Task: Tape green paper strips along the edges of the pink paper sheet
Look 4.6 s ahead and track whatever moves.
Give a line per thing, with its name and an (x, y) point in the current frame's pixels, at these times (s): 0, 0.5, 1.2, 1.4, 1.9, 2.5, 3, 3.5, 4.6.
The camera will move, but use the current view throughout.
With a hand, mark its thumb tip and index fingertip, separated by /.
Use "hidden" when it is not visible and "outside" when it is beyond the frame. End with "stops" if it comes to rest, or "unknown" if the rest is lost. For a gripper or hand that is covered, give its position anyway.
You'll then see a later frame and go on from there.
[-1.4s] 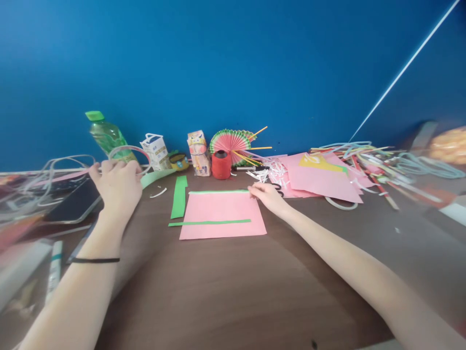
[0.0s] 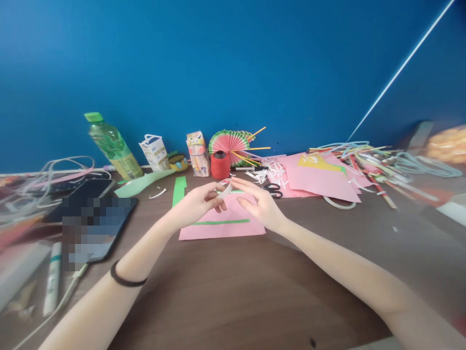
roll of white double-sided tape: (222, 193) (220, 196) (217, 192) (208, 186) (205, 193) (196, 188) (203, 191) stops
black-handled scissors: (272, 190) (272, 190) (272, 190) (272, 190) (270, 189) (258, 194) (249, 197) (247, 198) (245, 198)
left hand: (224, 199)/(229, 195) (220, 198)/(222, 190) (221, 195)/(217, 194) (212, 188)/(209, 185) (208, 184)/(203, 184) (206, 186)/(206, 183) (214, 192)/(214, 189) stops
right hand: (240, 200)/(228, 183) (237, 196)/(236, 194) (247, 180)/(248, 183) (266, 186)/(260, 182) (272, 190)/(264, 184) (263, 202)/(253, 193) (260, 206)/(246, 201) stops

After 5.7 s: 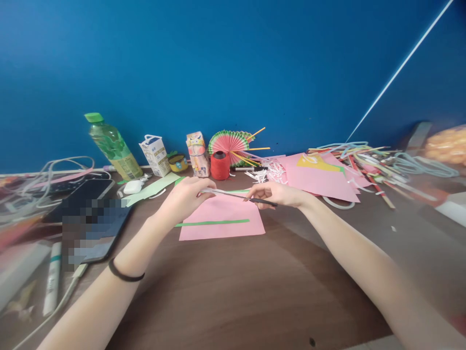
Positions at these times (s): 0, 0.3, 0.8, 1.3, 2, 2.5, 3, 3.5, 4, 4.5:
roll of white double-sided tape: (203, 193) (203, 193) (203, 192) (204, 192) (207, 196) (205, 195) (207, 198) (220, 202) (232, 200) (235, 203)
black-handled scissors: (245, 197) (245, 198) (245, 197) (245, 198) (249, 201) (252, 198) (268, 188) (271, 189) (276, 191) (276, 191)
small piece of white tape: hidden hidden hidden hidden hidden hidden (218, 184) (228, 184) hidden hidden
left hand: (211, 193)/(215, 191) (212, 193)/(214, 191) (214, 193)/(213, 190) (211, 193)/(212, 190) (212, 197)/(214, 193) (211, 192)/(213, 193) (210, 189)/(211, 189) (226, 194)/(222, 193) (236, 203)/(226, 188) (235, 196)/(231, 193)
right hand: (255, 206)/(246, 202) (255, 206)/(245, 202) (254, 207)/(246, 202) (252, 207)/(245, 201) (251, 210)/(250, 205) (252, 205)/(251, 202) (267, 193)/(267, 188) (245, 187)/(243, 188) (237, 195)/(237, 195) (236, 198)/(237, 200)

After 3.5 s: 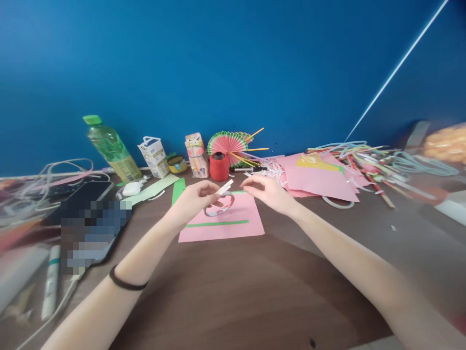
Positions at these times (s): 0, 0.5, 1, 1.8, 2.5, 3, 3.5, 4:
roll of white double-sided tape: (219, 203) (231, 201) (234, 204) (228, 203) (230, 204) (230, 203) (224, 200) (221, 194)
small piece of white tape: (226, 185) hidden hidden hidden hidden hidden (232, 205) (229, 205)
left hand: (225, 195)/(221, 194) (235, 204)/(225, 189) (233, 197)/(230, 194) (228, 194)/(223, 195) (232, 198)/(233, 195) (237, 204)/(237, 198) (232, 198)/(229, 193) (232, 203)/(228, 186)
right hand: (244, 188)/(242, 188) (235, 196)/(236, 195) (235, 199)/(236, 201) (233, 204)/(233, 207) (233, 204)/(243, 206) (236, 201)/(243, 200) (233, 206)/(239, 206) (234, 205)/(238, 202)

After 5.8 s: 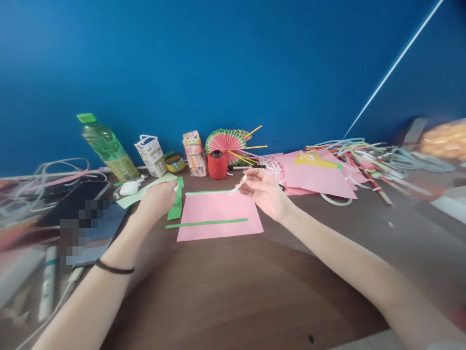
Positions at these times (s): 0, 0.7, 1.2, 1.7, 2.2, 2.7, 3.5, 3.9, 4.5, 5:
short thin green paper strip: (240, 220) (240, 220) (240, 220) (240, 220) (239, 219) (238, 202) (235, 204) hidden hidden hidden
small piece of white tape: (238, 186) (228, 192) (225, 202) (223, 199) (225, 206) (230, 200) (231, 203) stops
left hand: (173, 191)/(177, 187) (218, 194)/(218, 199) (217, 206)/(215, 209) (217, 207)/(215, 207) (217, 212)/(219, 208) (225, 200)/(224, 203) (227, 203)/(223, 205) (229, 204)/(224, 207) stops
right hand: (248, 184)/(248, 174) (239, 197)/(238, 183) (236, 200)/(238, 192) (244, 223)/(243, 216) (244, 221)/(246, 218) (238, 200)/(235, 199) (237, 203)/(232, 203) (235, 203)/(230, 204) stops

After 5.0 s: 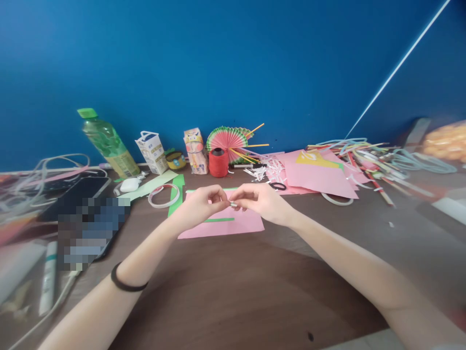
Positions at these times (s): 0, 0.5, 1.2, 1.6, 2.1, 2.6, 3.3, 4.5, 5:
left hand: (230, 202)/(224, 208) (229, 202)/(224, 207) (228, 202)/(224, 207) (228, 201)/(223, 206) (230, 200)/(220, 206) (225, 200)/(222, 201) (223, 201)/(225, 204) (218, 200)/(218, 203) (221, 221)/(224, 221)
right hand: (235, 203)/(229, 202) (236, 204)/(229, 202) (236, 203)/(229, 202) (238, 201)/(229, 201) (238, 199)/(229, 199) (237, 200)/(234, 195) (238, 200)/(234, 197) (238, 201)/(239, 204) (237, 202)/(239, 204)

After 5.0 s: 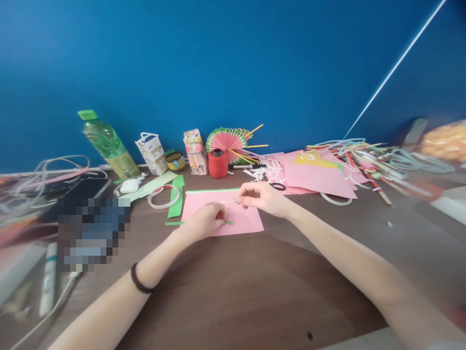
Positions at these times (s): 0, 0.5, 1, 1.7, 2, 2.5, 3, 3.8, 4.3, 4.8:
long thin green paper strip: (199, 224) (226, 201) (228, 206) stops
short thin green paper strip: (236, 201) (236, 203) (236, 204) (235, 202) (236, 202) (236, 202) (245, 197) (245, 199) (248, 202) (243, 204)
left hand: (220, 222)/(224, 222) (229, 204)/(226, 211) (232, 206)/(233, 212) (232, 204)/(235, 210) (232, 205)/(236, 210) (232, 206)/(237, 211) (231, 206)/(236, 210) (232, 206)/(235, 211) (232, 209)/(230, 215) (232, 207)/(227, 215)

